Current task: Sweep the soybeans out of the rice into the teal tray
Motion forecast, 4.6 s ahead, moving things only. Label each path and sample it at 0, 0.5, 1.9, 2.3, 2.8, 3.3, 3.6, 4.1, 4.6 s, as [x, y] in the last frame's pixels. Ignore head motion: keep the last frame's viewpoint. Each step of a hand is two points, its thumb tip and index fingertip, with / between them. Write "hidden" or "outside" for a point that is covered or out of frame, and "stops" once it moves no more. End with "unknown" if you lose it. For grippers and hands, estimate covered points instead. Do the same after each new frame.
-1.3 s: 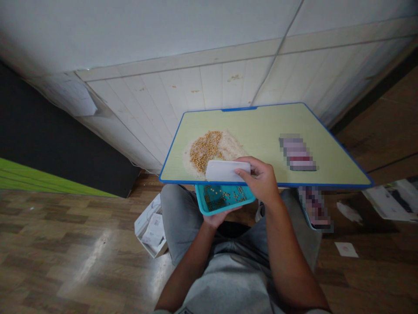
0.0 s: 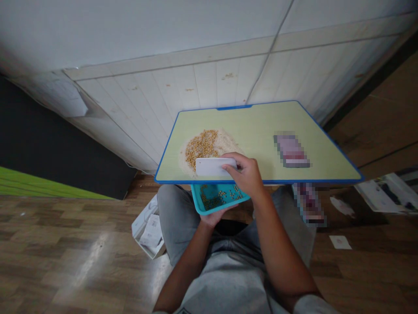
white plastic scraper card: [216, 167] [215, 169] [232, 151] [232, 151] [232, 151] [231, 152] [231, 152] [230, 152] [227, 153]
right hand: [222, 165]/[218, 160] [222, 167]/[218, 161] [239, 155]/[245, 143] [237, 157]/[244, 145] [237, 158]/[243, 146] [237, 156]/[241, 143] [240, 155]/[240, 141] [238, 157]/[236, 143] [237, 158]/[227, 152]

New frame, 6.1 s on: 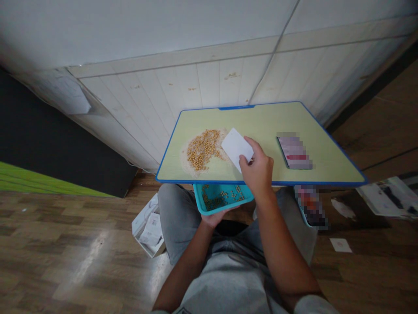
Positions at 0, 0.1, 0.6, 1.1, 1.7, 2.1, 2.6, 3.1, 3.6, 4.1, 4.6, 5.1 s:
white plastic scraper card: [237, 149] [237, 148] [231, 151] [229, 154] [227, 155] [226, 156] [224, 160] [226, 163] [225, 167] [221, 169] [221, 170] [230, 157]
right hand: [243, 157]/[243, 139] [242, 156]/[241, 138] [240, 160]/[233, 142] [238, 161]/[231, 145] [237, 162]/[228, 146] [235, 163]/[226, 147] [234, 167]/[224, 152] [236, 167]/[227, 153] [235, 170]/[225, 157] [232, 171]/[220, 159] [231, 171]/[219, 160] [238, 164]/[233, 147]

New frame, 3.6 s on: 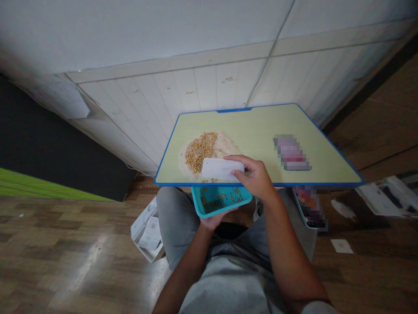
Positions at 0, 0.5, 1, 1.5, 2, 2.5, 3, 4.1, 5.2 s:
white plastic scraper card: [223, 169] [219, 172] [218, 172] [227, 160] [224, 163] [226, 167] [226, 172] [226, 157] [227, 148]
right hand: [233, 172]/[223, 160] [230, 173]/[218, 161] [229, 174]/[216, 162] [235, 167]/[230, 149] [232, 169]/[226, 153] [235, 171]/[226, 157] [236, 176]/[225, 163] [234, 162]/[228, 146] [234, 154]/[227, 138]

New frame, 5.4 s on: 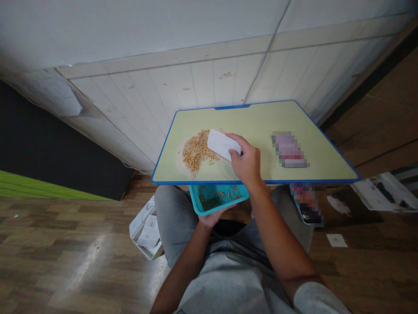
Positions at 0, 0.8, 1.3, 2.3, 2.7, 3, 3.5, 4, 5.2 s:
white plastic scraper card: [224, 146] [221, 149] [221, 161] [225, 153] [217, 160] [225, 153] [228, 149] [222, 156] [216, 171]
right hand: [232, 152]/[224, 135] [230, 154]/[221, 139] [231, 163]/[221, 151] [234, 160]/[230, 144] [226, 163]/[219, 149] [232, 158]/[228, 143] [235, 155]/[231, 139] [230, 162]/[223, 147] [225, 171]/[214, 161]

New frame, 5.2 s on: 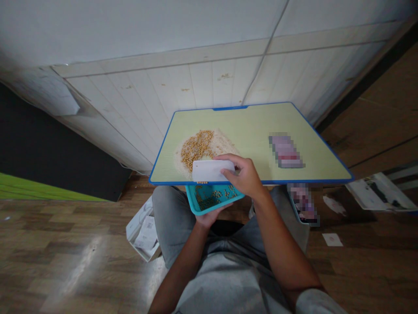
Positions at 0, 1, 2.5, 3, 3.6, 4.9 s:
white plastic scraper card: [214, 171] [215, 166] [217, 163] stops
right hand: [223, 171]/[212, 161] [224, 169]/[216, 156] [225, 166]/[219, 153] stops

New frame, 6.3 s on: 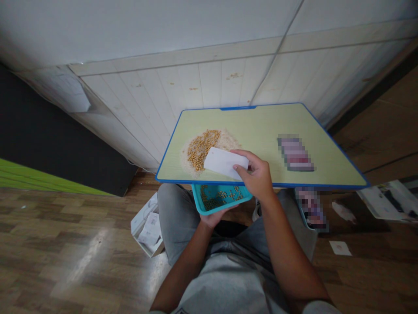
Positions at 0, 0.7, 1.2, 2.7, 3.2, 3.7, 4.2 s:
white plastic scraper card: [226, 163] [226, 163] [226, 163] [230, 150] [240, 142] [228, 125] [217, 117]
right hand: [234, 166]/[229, 153] [234, 167]/[230, 153] [235, 167]/[230, 153] [237, 155]/[237, 139] [246, 147]/[249, 130] [234, 129]/[226, 114] [225, 118]/[218, 112]

